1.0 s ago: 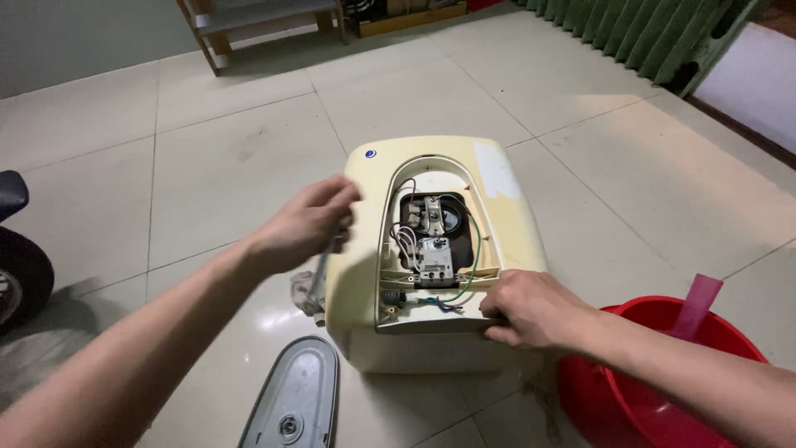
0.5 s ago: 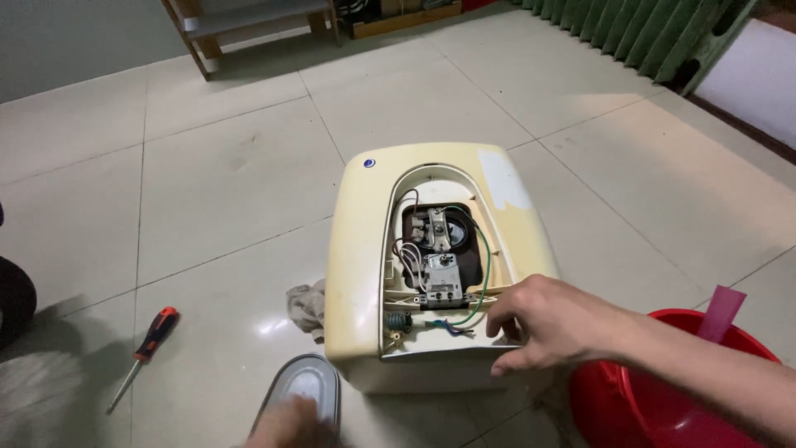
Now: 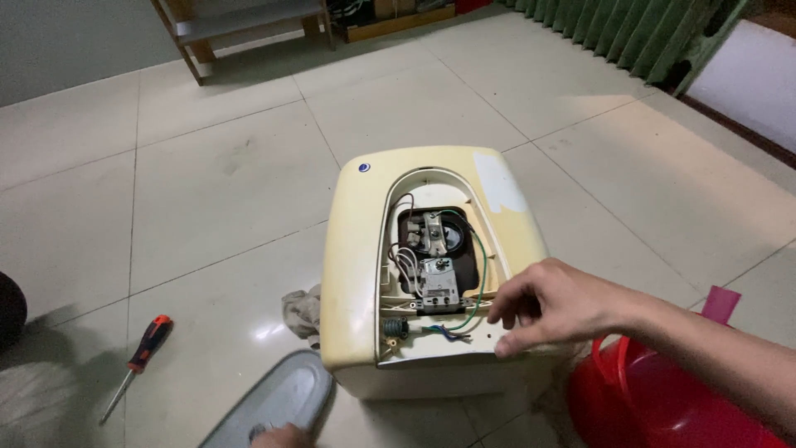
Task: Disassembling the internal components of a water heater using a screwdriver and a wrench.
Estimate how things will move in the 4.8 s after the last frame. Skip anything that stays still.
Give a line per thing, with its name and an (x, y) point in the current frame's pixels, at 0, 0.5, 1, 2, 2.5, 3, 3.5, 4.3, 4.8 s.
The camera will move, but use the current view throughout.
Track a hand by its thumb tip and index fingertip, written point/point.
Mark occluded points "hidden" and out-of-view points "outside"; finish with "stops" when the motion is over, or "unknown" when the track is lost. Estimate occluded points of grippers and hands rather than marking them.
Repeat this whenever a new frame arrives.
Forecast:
grey and cream plastic cover panel: (276, 404) (207, 240) (261, 393) (301, 442) (302, 442) (296, 438) (237, 427) (312, 443) (316, 446)
left hand: (274, 441)/(265, 445) (222, 254)/(201, 263) (306, 385)/(301, 385) outside outside/(296, 444) outside/(296, 431) (228, 429)/(228, 439) outside/(337, 411) outside
right hand: (503, 353)/(500, 330) (495, 288)/(490, 293) (507, 296)/(495, 298) (524, 273)/(515, 278) (523, 271)/(513, 278) (521, 277)/(512, 282) (518, 280)/(509, 284) (523, 274)/(513, 278) (526, 273)/(515, 277)

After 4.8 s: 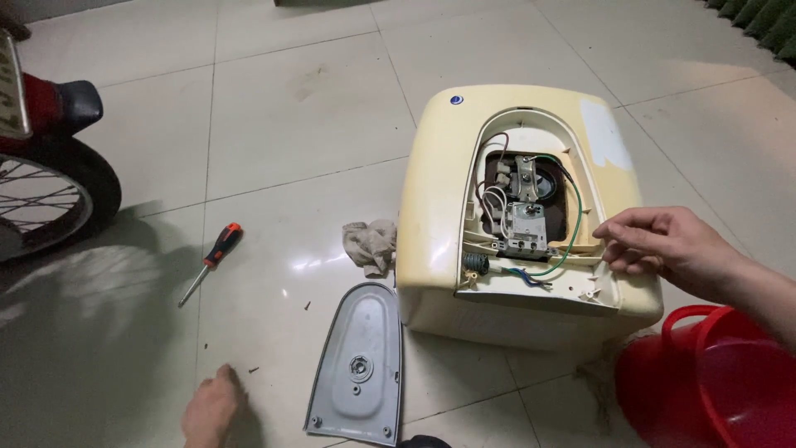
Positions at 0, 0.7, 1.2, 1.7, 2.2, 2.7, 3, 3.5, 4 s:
silver wrench: hidden (205, 424) (234, 387) (263, 351) (257, 348) (246, 361) (239, 370) (227, 384) (227, 384)
left hand: (233, 379)/(229, 379) (255, 372)/(257, 373) (289, 323)/(284, 318) (314, 312)/(308, 310) (304, 317)/(302, 318) (286, 314)/(286, 318) (247, 333)/(246, 334) (296, 313)/(297, 313) (302, 319)/(300, 319)
right hand: (616, 234)/(599, 237) (628, 220)/(610, 232) (622, 228)/(605, 234) (633, 233)/(615, 243) (633, 232)/(614, 238) (633, 227)/(615, 236) (635, 225)/(618, 235) (637, 224)/(619, 234) (457, 414)/(458, 411)

